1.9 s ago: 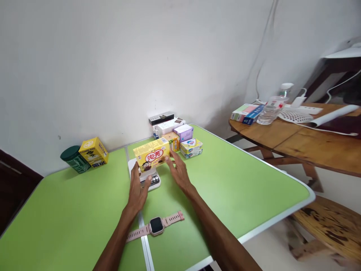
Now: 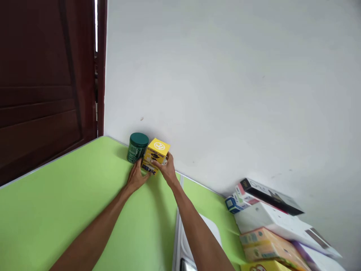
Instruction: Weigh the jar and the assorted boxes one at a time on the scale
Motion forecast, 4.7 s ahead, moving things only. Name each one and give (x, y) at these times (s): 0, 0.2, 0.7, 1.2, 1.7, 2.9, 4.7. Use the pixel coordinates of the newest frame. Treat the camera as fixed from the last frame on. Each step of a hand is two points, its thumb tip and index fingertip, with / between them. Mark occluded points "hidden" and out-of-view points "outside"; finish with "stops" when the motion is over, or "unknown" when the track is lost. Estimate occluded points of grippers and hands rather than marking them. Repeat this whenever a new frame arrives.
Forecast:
yellow cube box marked COME ON: (155, 156) (153, 157) (141, 187) (241, 254) (231, 248) (227, 236) hidden
left hand: (149, 172)/(142, 158) (150, 174)/(142, 159) (141, 205)/(130, 190) (218, 265)/(196, 231) (206, 264)/(185, 221) (203, 234)/(191, 205) (139, 179)/(126, 164)
right hand: (152, 159)/(163, 151) (151, 160)/(161, 153) (136, 196)/(154, 181) (223, 250)/(238, 234) (237, 265)/(250, 233) (210, 246)/(242, 222) unknown

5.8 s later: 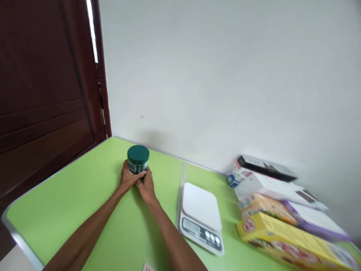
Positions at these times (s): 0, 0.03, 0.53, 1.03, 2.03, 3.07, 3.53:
dark green jar with lid: (138, 161) (138, 162) (211, 196) (217, 199) (213, 201) outside outside
left hand: (144, 171)/(133, 162) (143, 173)/(133, 164) (215, 216)/(197, 187) (218, 226)/(196, 181) (216, 220)/(191, 173) outside/(323, 265) outside/(300, 256)
right hand: (138, 179)/(145, 165) (137, 181)/(144, 167) (205, 218)/(217, 202) (212, 226)/(226, 212) (239, 255)/(232, 243) outside outside

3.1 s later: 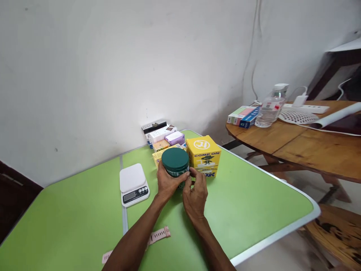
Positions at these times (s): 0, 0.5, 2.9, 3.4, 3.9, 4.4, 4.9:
yellow cube box marked COME ON: (204, 157) (204, 157) (204, 157) (204, 157) (133, 166) (94, 166) (67, 174)
left hand: (188, 173)/(170, 160) (182, 180)/(165, 163) (109, 190)/(110, 185) (114, 192)/(112, 186) (133, 178)/(119, 166) (104, 174)/(88, 173) (81, 175)/(65, 180)
right hand: (191, 176)/(189, 169) (195, 176)/(193, 173) (144, 186)/(149, 177) (149, 183)/(152, 180) (140, 181)/(144, 170) (108, 182)/(112, 165) (121, 193)/(122, 184)

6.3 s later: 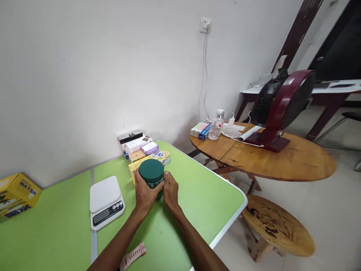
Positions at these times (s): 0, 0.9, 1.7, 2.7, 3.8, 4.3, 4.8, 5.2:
dark green jar with lid: (152, 178) (96, 185) (101, 184) (83, 181) (42, 186) stops
long yellow snack box: (134, 169) (134, 169) (134, 169) (134, 169) (134, 169) (134, 169) (134, 169) (145, 169)
left hand: (160, 181)/(141, 167) (100, 187)/(78, 177) (66, 211)/(69, 203) (92, 192)/(76, 185) (47, 195)/(4, 212) (53, 195)/(9, 208) unknown
right hand: (167, 172)/(163, 181) (151, 183)/(148, 189) (124, 186)/(124, 183) (88, 194)/(95, 178) (41, 194)/(51, 184) (58, 197)/(61, 180) (165, 162)/(165, 160) (162, 163)/(160, 165)

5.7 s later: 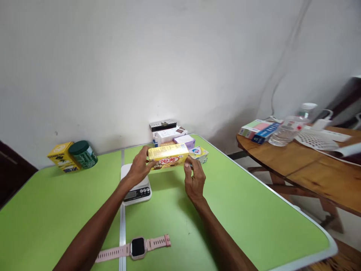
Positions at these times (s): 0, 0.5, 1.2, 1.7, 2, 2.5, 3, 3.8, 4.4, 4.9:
long yellow snack box: (168, 157) (131, 168) (132, 168) (132, 168) (132, 168) (95, 174) (63, 174) stops
white and yellow soap pack: (199, 155) (199, 155) (199, 155) (199, 155) (199, 155) (199, 155) (199, 155) (199, 155) (195, 155) (192, 180)
left hand: (156, 161)/(154, 152) (122, 170)/(116, 157) (106, 174)/(111, 173) (108, 175)/(113, 173) (117, 176)/(113, 166) (84, 183)/(86, 177) (56, 180)/(55, 178) (125, 177)/(125, 170) (197, 161)/(192, 154) (191, 192)/(185, 182)
right hand: (186, 163)/(183, 157) (148, 174)/(147, 165) (159, 169)/(157, 171) (159, 170)/(156, 172) (157, 170)/(155, 168) (103, 179)/(109, 166) (68, 181)/(76, 167) (206, 152)/(210, 150) (205, 147)/(197, 150) (203, 171)/(195, 170)

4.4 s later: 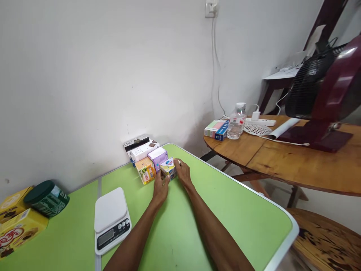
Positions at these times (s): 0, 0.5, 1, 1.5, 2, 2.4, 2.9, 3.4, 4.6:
white and yellow soap pack: (169, 169) (170, 197) (171, 213) (153, 211) (104, 206) (106, 209) (106, 209) (106, 209) (102, 208)
left hand: (171, 175)/(167, 168) (170, 213)/(163, 202) (164, 234)/(159, 212) (142, 238)/(139, 213) (96, 224)/(96, 209) (91, 228)/(91, 204) (74, 225)/(88, 209) unknown
right hand: (174, 159)/(170, 163) (174, 186)/(170, 185) (179, 227)/(173, 199) (156, 227)/(154, 202) (106, 216)/(109, 198) (113, 210)/(118, 188) (132, 191)/(130, 187) (127, 196)/(127, 190) (109, 219)/(106, 199)

